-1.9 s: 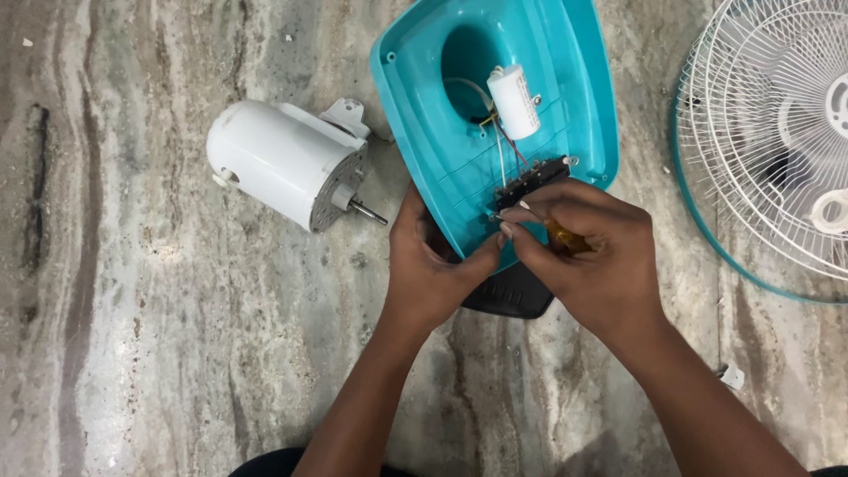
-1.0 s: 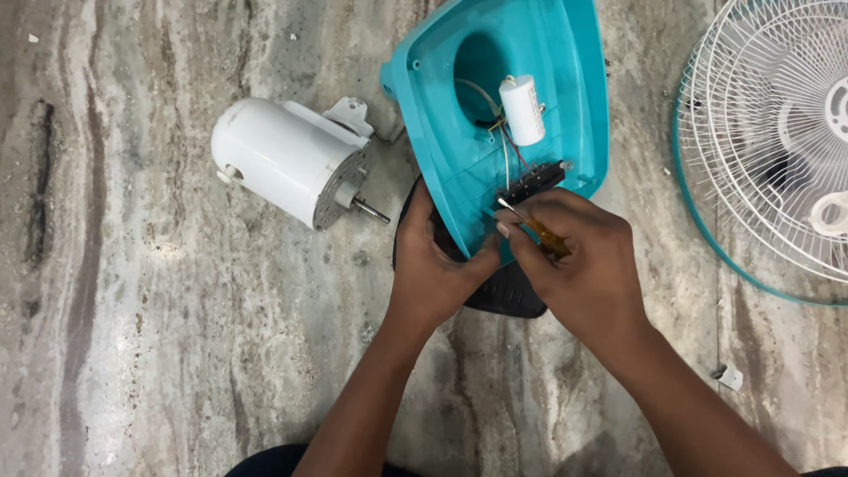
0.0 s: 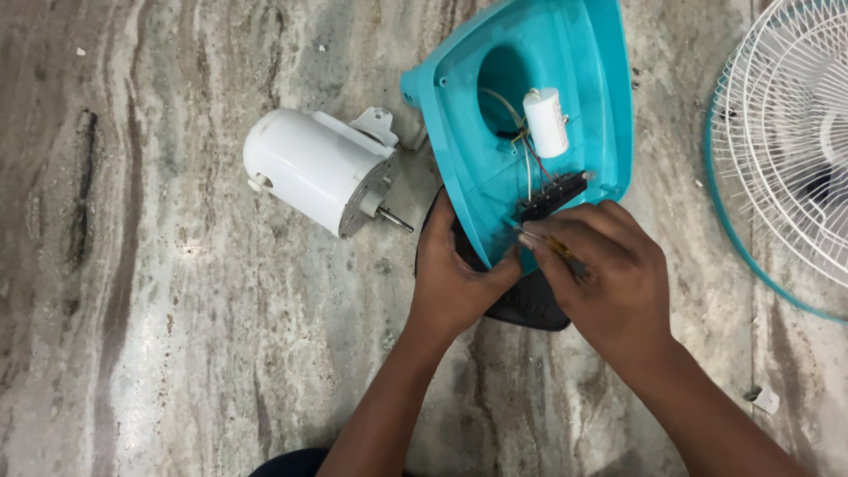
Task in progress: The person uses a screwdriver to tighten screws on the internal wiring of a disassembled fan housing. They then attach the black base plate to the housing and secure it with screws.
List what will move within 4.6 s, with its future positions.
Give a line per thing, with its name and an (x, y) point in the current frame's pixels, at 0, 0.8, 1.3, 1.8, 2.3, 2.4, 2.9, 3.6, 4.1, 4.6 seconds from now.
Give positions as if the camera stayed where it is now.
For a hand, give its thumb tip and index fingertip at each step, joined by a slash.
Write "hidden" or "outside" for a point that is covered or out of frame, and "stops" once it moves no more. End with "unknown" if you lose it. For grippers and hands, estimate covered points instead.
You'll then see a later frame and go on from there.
teal plastic fan base housing: (526, 130) (530, 129) (540, 127) (525, 126) (490, 118) (486, 118) (488, 121) (494, 120) (492, 118) (491, 114)
yellow-handled screwdriver: (555, 246) (561, 242) (552, 244) (562, 243) (560, 236) (555, 242) (548, 243) (546, 239) (532, 234) (543, 236)
left hand: (518, 246)/(492, 183) (505, 237)/(483, 177) (513, 247)/(484, 188) (511, 242)/(483, 191) (492, 226)/(442, 161) (491, 223)/(445, 163) (493, 225)/(454, 169) stops
right hand: (529, 242)/(531, 224) (534, 245)/(536, 227) (533, 244)/(539, 230) (524, 241)/(538, 218) (567, 264)/(551, 221) (553, 262)/(545, 217) (552, 260)/(537, 229) (550, 254)/(546, 228) (542, 248)/(546, 237) (548, 251)/(548, 232)

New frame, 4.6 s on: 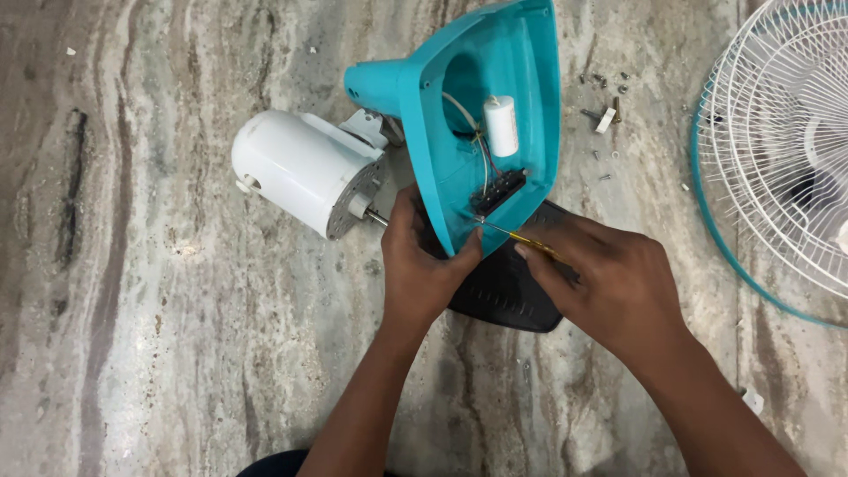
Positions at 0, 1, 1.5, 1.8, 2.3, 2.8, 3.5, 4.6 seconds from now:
left hand: (482, 230)/(441, 181) (480, 231)/(440, 180) (480, 229)/(440, 180) (478, 230)/(440, 179) (475, 225)/(441, 178) (469, 220)/(437, 179) stops
right hand: (531, 256)/(531, 237) (531, 253)/(531, 236) (532, 259)/(530, 233) (527, 260)/(526, 236) (526, 260)/(527, 235) (516, 251)/(516, 234) (518, 253)/(514, 229) (509, 254)/(515, 236)

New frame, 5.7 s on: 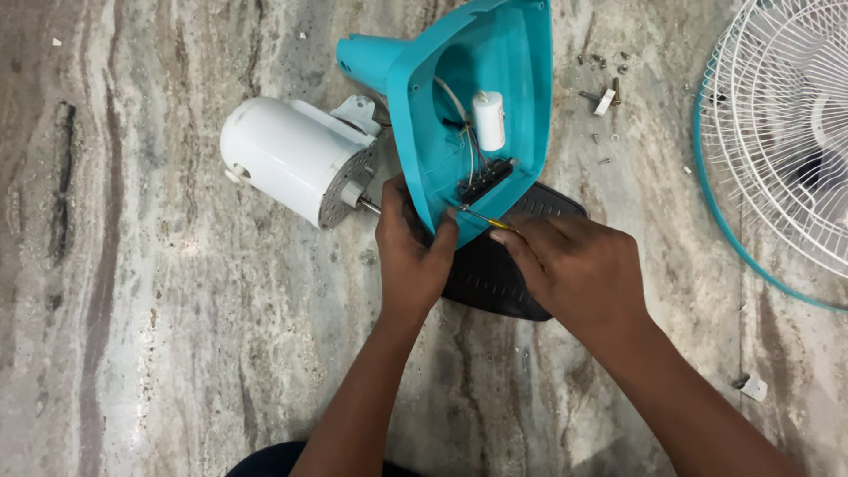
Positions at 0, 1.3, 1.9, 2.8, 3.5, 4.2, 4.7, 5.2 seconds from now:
teal plastic fan base housing: (465, 111) (463, 118) (460, 129) (469, 118) (477, 126) (477, 130) (476, 130) (474, 137)
yellow-handled screwdriver: (501, 225) (499, 237) (476, 238) (521, 246) (522, 244) (518, 249) (514, 254) (500, 251)
left hand: (448, 212)/(425, 174) (436, 200)/(419, 173) (435, 207)/(420, 173) (433, 202)/(418, 166) (444, 211)/(429, 180) (445, 214)/(432, 184) (445, 216)/(434, 185) (448, 220)/(431, 184)
right hand: (499, 237)/(513, 230) (486, 250)/(501, 220) (482, 243)/(489, 241) (534, 271)/(531, 239) (532, 270)/(529, 237) (528, 270)/(530, 250) (518, 279)/(524, 246) (512, 274)/(507, 250)

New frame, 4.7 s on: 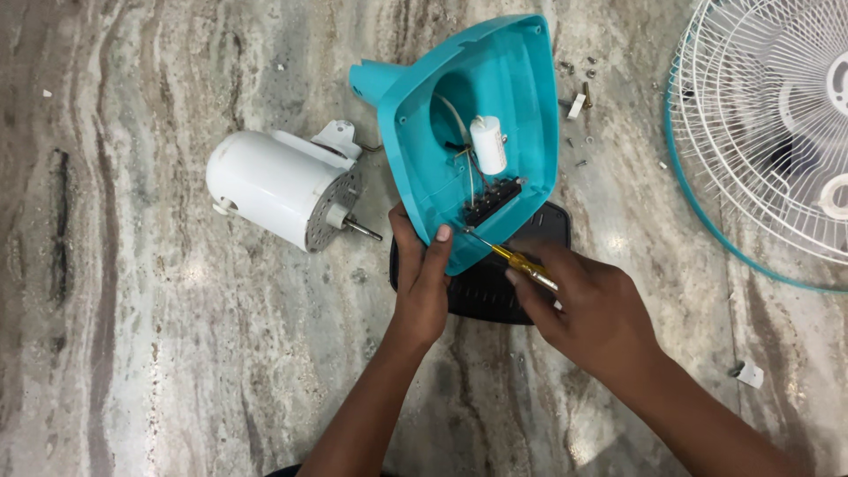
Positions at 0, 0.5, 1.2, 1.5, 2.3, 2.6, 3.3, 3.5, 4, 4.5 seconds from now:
teal plastic fan base housing: (465, 138) (464, 145) (469, 153) (465, 156) (476, 156) (475, 157) (473, 156) (473, 154) (477, 152) (479, 151)
yellow-handled screwdriver: (513, 258) (498, 256) (512, 268) (499, 262) (507, 266) (501, 263) (512, 268) (496, 258) (501, 262) (496, 258)
left hand: (441, 226)/(428, 194) (445, 229)/(425, 194) (451, 235)/(424, 197) (452, 241)/(424, 198) (455, 245)/(428, 199) (458, 247)/(430, 205) (457, 243)/(429, 202) (458, 242)/(431, 202) (454, 240)/(429, 199) (453, 236)/(429, 198)
right hand: (518, 283)/(522, 249) (512, 278)/(505, 254) (508, 282)/(509, 260) (505, 279)/(508, 266) (510, 282)/(504, 257) (506, 274)/(499, 255) (504, 275)/(503, 254) (506, 278)/(503, 256) (516, 259)/(494, 275) (504, 276)/(499, 253)

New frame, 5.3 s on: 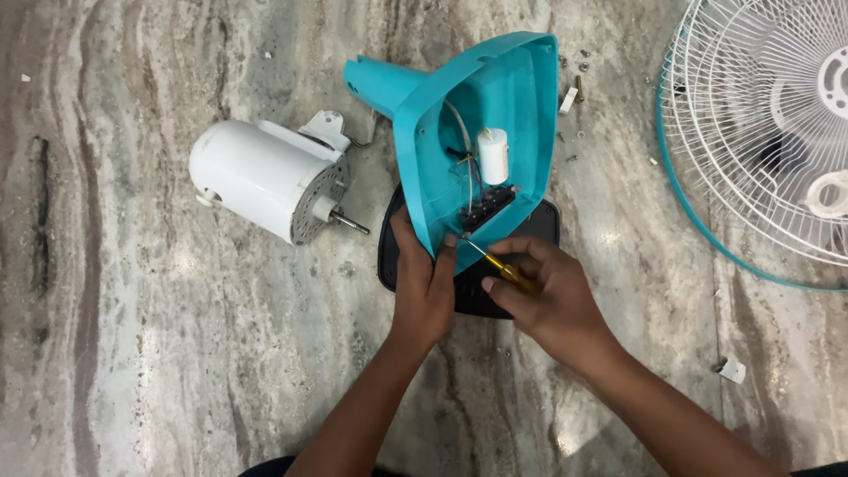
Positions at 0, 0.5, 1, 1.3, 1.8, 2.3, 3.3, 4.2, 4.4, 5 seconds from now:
right hand: (490, 283)/(492, 254) (492, 279)/(487, 250) (503, 262)/(477, 276) (494, 274)/(492, 256) (496, 282)/(490, 250) (505, 264)/(484, 287) (495, 274)/(486, 255) (497, 271)/(498, 255) (495, 274)/(494, 254) (501, 266)/(485, 277)

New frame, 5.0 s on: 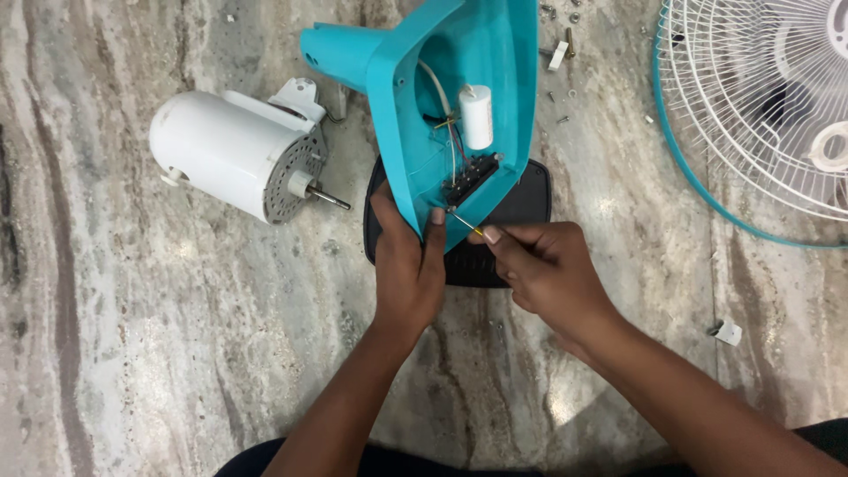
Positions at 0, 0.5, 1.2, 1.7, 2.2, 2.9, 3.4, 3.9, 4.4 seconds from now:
right hand: (492, 237)/(475, 249) (485, 256)/(481, 236) (485, 248)/(471, 224) (492, 234)/(475, 259) (482, 251)/(479, 226) (492, 234)/(470, 255) (492, 241)/(480, 217) (484, 241)/(473, 220) (484, 236)/(470, 254)

